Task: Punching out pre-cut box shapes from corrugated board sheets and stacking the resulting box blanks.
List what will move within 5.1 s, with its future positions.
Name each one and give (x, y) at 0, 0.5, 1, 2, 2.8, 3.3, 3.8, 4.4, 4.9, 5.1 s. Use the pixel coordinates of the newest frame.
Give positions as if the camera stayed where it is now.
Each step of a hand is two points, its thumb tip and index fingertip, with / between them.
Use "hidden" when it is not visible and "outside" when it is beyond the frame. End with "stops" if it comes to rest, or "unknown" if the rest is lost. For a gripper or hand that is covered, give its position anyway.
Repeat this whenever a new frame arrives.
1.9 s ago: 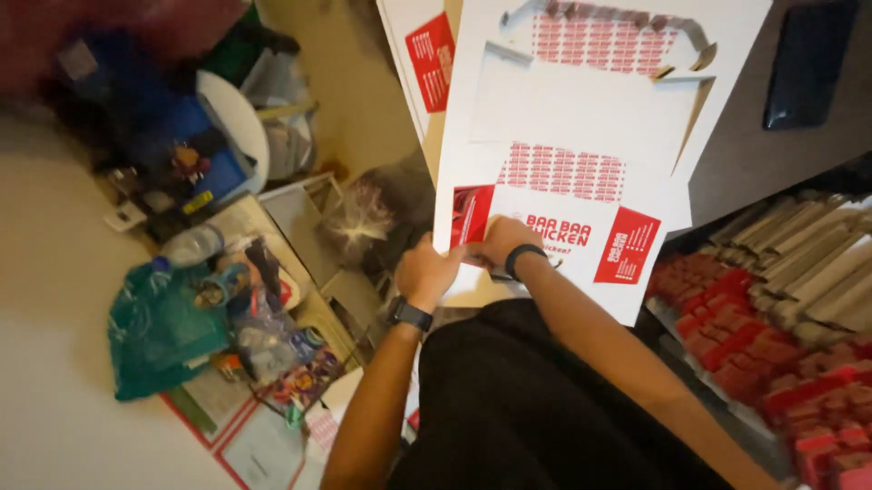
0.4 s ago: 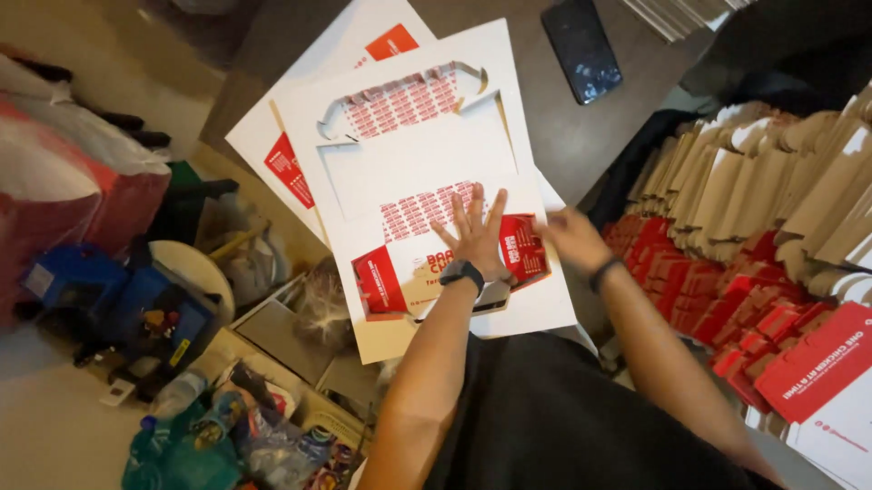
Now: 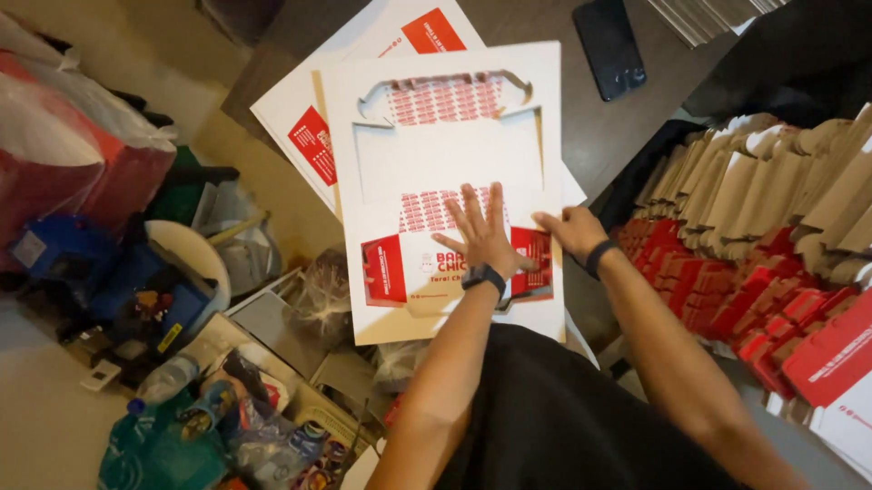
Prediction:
left hand: (535, 266)/(495, 185) (513, 269)/(493, 194) (524, 269)/(497, 189) (536, 259)/(497, 186) (540, 254)/(496, 181) (514, 254)/(492, 179) (528, 171)/(460, 120) (514, 199)/(477, 144) (520, 207)/(474, 142) (517, 209)/(475, 141)
right hand: (536, 216)/(555, 229) (551, 211)/(537, 227) (568, 194)/(539, 240) (561, 186)/(535, 226) (543, 189)/(539, 222) (532, 202)/(539, 229) (531, 218)/(544, 213) (539, 206)/(535, 229) (538, 222)/(533, 241) (525, 246)/(531, 251)

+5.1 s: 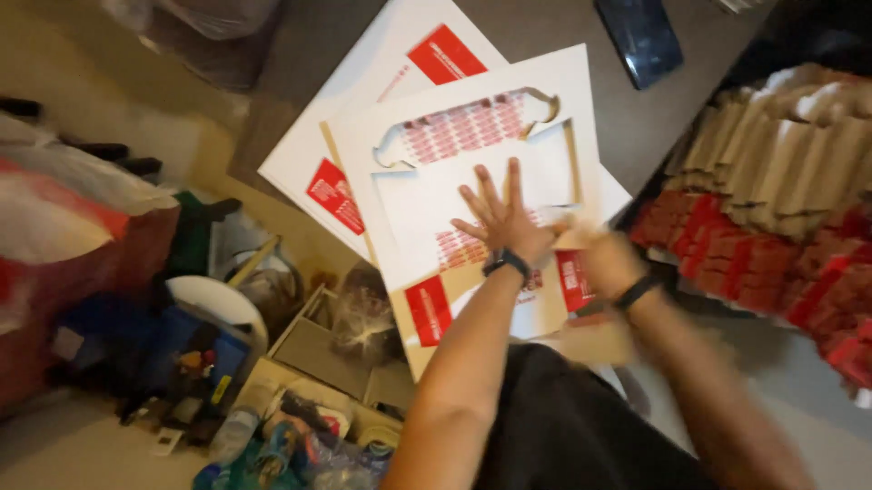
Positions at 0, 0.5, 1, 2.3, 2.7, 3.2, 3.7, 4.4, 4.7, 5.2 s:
stack of printed chicken box blanks: (481, 218) (483, 216) (480, 208) (486, 205) (479, 205) (480, 210) (490, 211) (469, 217) (487, 211) (505, 213)
white cardboard offcut frame: (480, 214) (480, 214) (475, 206) (479, 197) (474, 194) (479, 200) (490, 199) (496, 189) (487, 208) (504, 212)
left hand: (568, 227)/(513, 161) (572, 223)/(511, 162) (566, 222)/(510, 158) (562, 224)/(511, 154) (554, 225)/(512, 153) (543, 221)/(503, 158) (564, 222)/(510, 152) (513, 239)/(499, 188) (410, 271)/(392, 255) (416, 243)/(402, 251)
right hand: (574, 255)/(580, 257) (578, 232)/(583, 238) (567, 235)/(584, 235) (581, 222)/(597, 215) (569, 230)/(591, 219) (559, 222)/(573, 227) (576, 213)/(595, 211) (548, 262)/(571, 257) (605, 222)/(621, 205) (415, 241)/(438, 254)

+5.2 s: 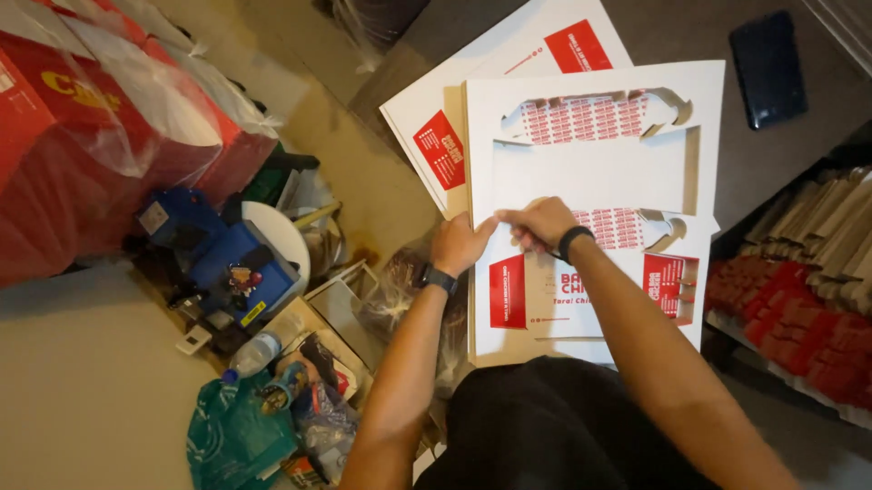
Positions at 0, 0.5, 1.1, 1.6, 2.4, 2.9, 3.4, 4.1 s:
stack of printed chicken box blanks: (594, 211) (589, 209) (586, 209) (591, 209) (585, 212) (590, 212) (584, 213) (557, 198)
white cardboard offcut frame: (593, 211) (588, 206) (586, 205) (594, 203) (586, 206) (600, 201) (614, 197) (580, 203)
left hand: (499, 217)/(478, 226) (494, 247)/(469, 248) (501, 291)/(456, 271) (496, 266)/(478, 240) (493, 213)/(469, 215) (499, 224)/(483, 232) (535, 236)/(510, 242) (493, 220)/(461, 207)
right hand: (499, 215)/(515, 235) (511, 211)/(522, 232) (521, 281)/(533, 294) (502, 236)/(517, 257) (502, 235)/(512, 249) (508, 236)/(515, 246) (533, 235)/(534, 239) (569, 246)/(568, 235)

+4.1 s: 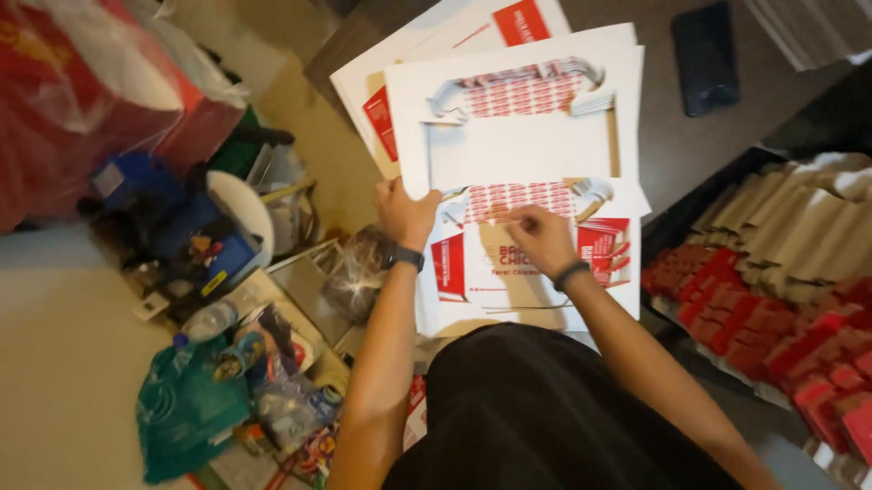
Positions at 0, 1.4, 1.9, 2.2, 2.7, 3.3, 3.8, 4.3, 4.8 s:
white cardboard offcut frame: (520, 184) (794, 238) outside outside outside outside outside outside outside
left hand: (435, 196)/(407, 183) (432, 245)/(397, 253) (654, 58)/(606, 47) outside outside outside outside outside outside
right hand: (509, 225)/(509, 215) (859, 278)/outside outside outside outside outside outside outside outside

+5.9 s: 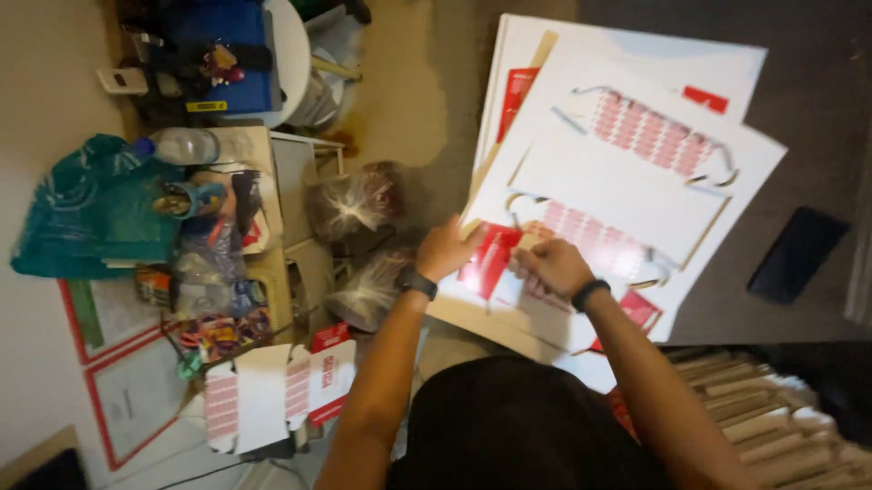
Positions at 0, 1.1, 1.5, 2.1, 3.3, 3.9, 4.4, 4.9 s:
stack of printed chicken box blanks: (599, 225) (596, 223) (593, 232) (589, 226) (581, 241) (585, 225) stops
white cardboard offcut frame: (606, 218) (599, 226) (593, 231) (591, 223) (558, 251) (576, 300) (578, 311) (718, 294)
left hand: (485, 227)/(465, 224) (489, 199)/(490, 227) (490, 200)/(484, 230) (495, 204)/(487, 228) (494, 284)/(483, 266) (460, 316)/(469, 250) (456, 301)/(495, 250) (458, 265)/(524, 219)
right hand: (512, 255)/(527, 276) (494, 251)/(513, 264) (496, 252)/(520, 258) (501, 250)/(516, 261) (604, 320)/(654, 276) (629, 397)/(660, 347) (659, 409)/(694, 355) (807, 456)/outside

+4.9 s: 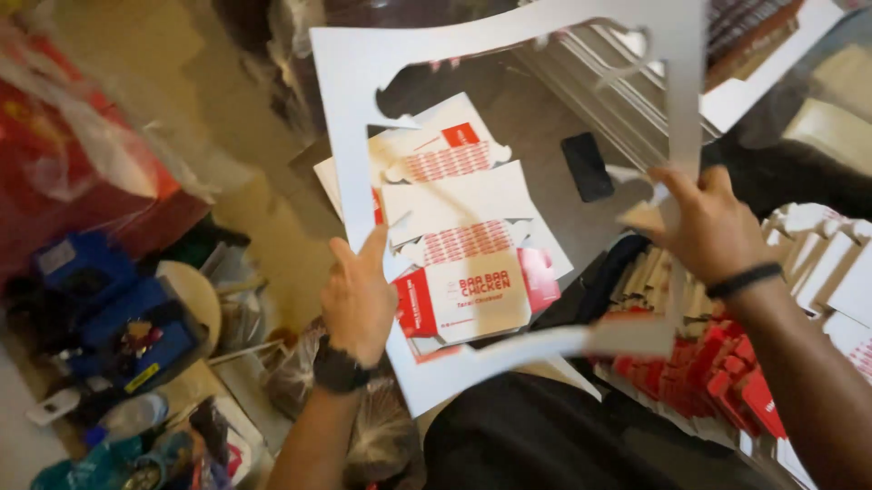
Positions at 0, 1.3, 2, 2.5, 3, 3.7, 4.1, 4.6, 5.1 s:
stack of printed chicken box blanks: (461, 238) (461, 238) (461, 238) (461, 238) (461, 236) (451, 266) stops
white cardboard offcut frame: (518, 191) (680, 10) outside (682, 22) outside stops
left hand: (367, 287)/(383, 231) (658, 49)/(634, 12) (692, 44)/outside (660, 80)/(627, 41) (557, 170)/(522, 141) (472, 319)/(429, 321) (457, 335)/(419, 344) (452, 339)/(421, 347) (449, 327)/(417, 329)
right hand: (655, 235)/(654, 174) outside outside (736, 1)/outside (637, 17)/outside (581, 22)/outside (572, 49)/(595, 19) (573, 40)/(591, 15) (569, 21)/outside

